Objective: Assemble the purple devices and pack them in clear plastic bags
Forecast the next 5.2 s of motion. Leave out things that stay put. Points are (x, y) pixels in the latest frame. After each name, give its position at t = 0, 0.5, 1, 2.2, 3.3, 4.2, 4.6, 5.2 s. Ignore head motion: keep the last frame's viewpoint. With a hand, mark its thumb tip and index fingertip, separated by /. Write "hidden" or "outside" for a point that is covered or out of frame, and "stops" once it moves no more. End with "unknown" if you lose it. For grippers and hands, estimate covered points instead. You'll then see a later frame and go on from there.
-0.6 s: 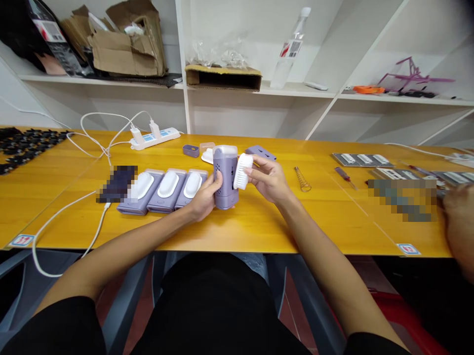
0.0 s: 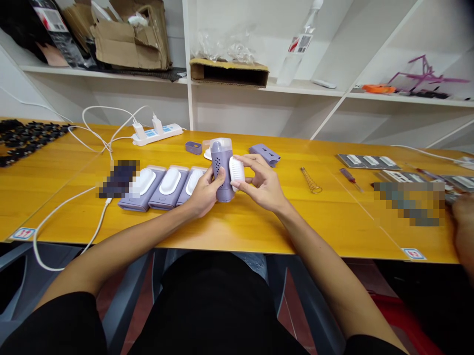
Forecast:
left hand: (228, 166)/(231, 162) (234, 170)/(229, 149) (233, 173)/(223, 146) (235, 175)/(221, 145) (237, 178)/(229, 151) (235, 170)/(233, 156) (221, 157)/(236, 173) (228, 161)/(241, 176)
right hand: (234, 181)/(232, 158) (238, 177)/(237, 157) (238, 176)/(239, 156) (237, 174)/(239, 155) (237, 175)/(238, 158) (237, 172)/(237, 155) (226, 193)/(231, 157) (228, 188)/(245, 148)

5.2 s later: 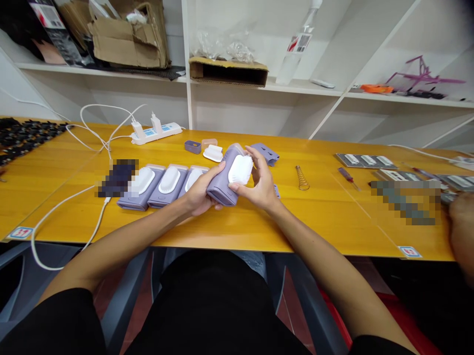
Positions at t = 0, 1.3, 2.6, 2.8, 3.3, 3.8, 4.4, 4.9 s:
purple device with clear cap: (227, 176) (229, 166) (241, 166) (240, 166) (246, 168) (233, 169) (232, 163) (219, 189)
white oval brush head: (240, 171) (240, 174) (250, 161) (251, 161) (254, 164) (244, 165) (234, 153) (209, 185)
left hand: (227, 160)/(240, 175) (243, 186)/(230, 150) (238, 177)/(222, 149) (240, 182)/(222, 150) (236, 187)/(224, 153) (238, 179)/(217, 150) (211, 153)/(208, 139) (214, 159)/(215, 152)
right hand: (227, 187)/(244, 147) (243, 186)/(245, 139) (254, 152)/(254, 157) (253, 157)/(249, 155) (265, 148)/(262, 157) (245, 175)/(243, 175) (242, 164)/(240, 169) (227, 191)/(224, 176)

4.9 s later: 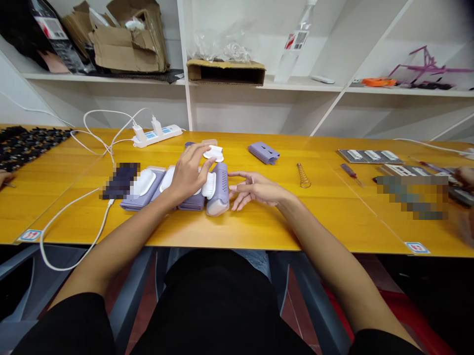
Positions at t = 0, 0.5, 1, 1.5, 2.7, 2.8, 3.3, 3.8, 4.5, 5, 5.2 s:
purple device with clear cap: (219, 189) (229, 201) (222, 187) (219, 188) stops
white oval brush head: (210, 185) (228, 196) (222, 179) stops
metal coil spring: (304, 177) (304, 177) (299, 170) (296, 166) (237, 165) (238, 165) (233, 172) (234, 176) (231, 156) (226, 152) (216, 142)
left hand: (214, 159)/(214, 152) (239, 220)/(239, 188) (233, 208)/(231, 196) (231, 183)/(228, 182) (220, 167)/(223, 158) (220, 166)/(223, 157) (230, 180)/(229, 168) (230, 181)/(229, 171) (220, 166)/(221, 158) (217, 163)/(218, 156) (208, 153)/(208, 147)
right hand: (227, 190)/(224, 176) (230, 178)/(233, 171) (277, 157)/(276, 159) (295, 171)/(305, 160) (254, 170)/(255, 160) (253, 170)/(255, 160) (237, 181)/(239, 168) (237, 181)/(238, 170) (269, 186)/(277, 182) (267, 174)/(266, 168) (238, 165)/(239, 162)

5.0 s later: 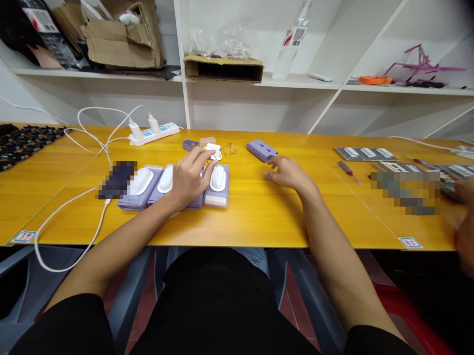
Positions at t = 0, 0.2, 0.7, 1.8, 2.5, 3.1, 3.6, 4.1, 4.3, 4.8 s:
metal coil spring: (225, 150) (217, 139) (208, 137) (226, 152) (228, 157) (212, 146) (218, 155) (224, 159) (228, 164) (238, 144)
white oval brush head: (213, 151) (213, 151) (207, 150) (285, 162) (286, 163) (286, 163) (285, 163) (295, 160) stops
left hand: (216, 161)/(216, 154) (206, 151)/(207, 146) (199, 147)/(199, 143) (216, 162)/(218, 156) (218, 164)/(219, 160) (202, 157)/(203, 149) (207, 163)/(209, 157) (213, 167)/(213, 162) (217, 171)/(218, 167) (196, 147)/(196, 142)
right hand: (265, 172)/(265, 166) (237, 164)/(237, 160) (207, 159)/(209, 149) (282, 167)/(286, 167) (280, 167)/(285, 159) (287, 161)/(289, 158) (286, 159)/(288, 158) (255, 156)/(254, 151) (233, 174)/(230, 157) (253, 154)/(256, 149)

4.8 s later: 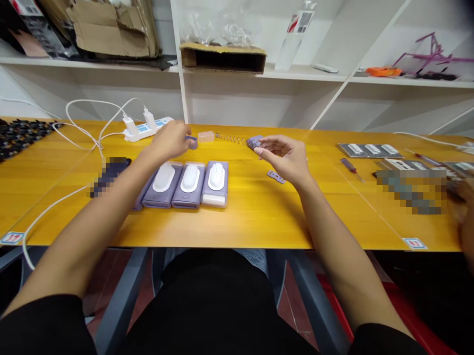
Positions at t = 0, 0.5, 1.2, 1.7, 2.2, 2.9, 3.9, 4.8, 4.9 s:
metal coil spring: (237, 140) (243, 171) (247, 166) (247, 166) (247, 166) (240, 168) (268, 163) (271, 167) (272, 167)
purple oval end cap: (191, 142) (195, 139) (259, 149) (266, 149) (275, 165) (269, 183) stops
clear plastic cap: (206, 137) (206, 137) (209, 136) (210, 136) (227, 124) (258, 211) stops
left hand: (193, 143)/(193, 138) (194, 149)/(194, 139) (229, 150)/(228, 135) (214, 147)/(211, 134) (222, 132)/(231, 122) (255, 214)/(257, 205) (255, 216)/(254, 209) stops
right hand: (253, 151)/(256, 145) (253, 178)/(255, 173) (253, 160)/(257, 146) (259, 158)/(261, 150) (271, 173)/(271, 164) (247, 169)/(249, 164) (275, 171)/(271, 167) (278, 178)/(273, 176) (279, 178)/(276, 176)

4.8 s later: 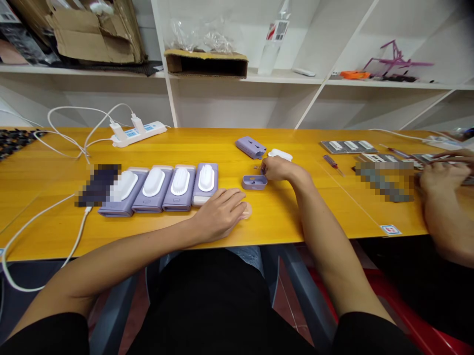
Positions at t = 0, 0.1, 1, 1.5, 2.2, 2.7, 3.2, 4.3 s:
metal coil spring: (259, 167) (260, 167) (274, 154) (272, 165) (269, 151) (266, 151) stops
small purple slotted plate: hidden hidden (265, 161) (243, 176) (242, 183) (241, 192) (236, 185) (233, 182)
left hand: (245, 214)/(243, 208) (245, 214)/(243, 208) (242, 211)/(246, 205) (239, 199)/(248, 174) (240, 199)/(248, 184) (244, 203)/(244, 195) (238, 195)/(239, 187) (237, 193)/(234, 181)
right hand: (267, 177)/(262, 176) (268, 177)/(265, 176) (258, 165)/(270, 161) (256, 182)/(256, 181) (269, 144)/(258, 146) (263, 142)/(264, 147) (261, 145)/(261, 150) (247, 163)/(256, 165)

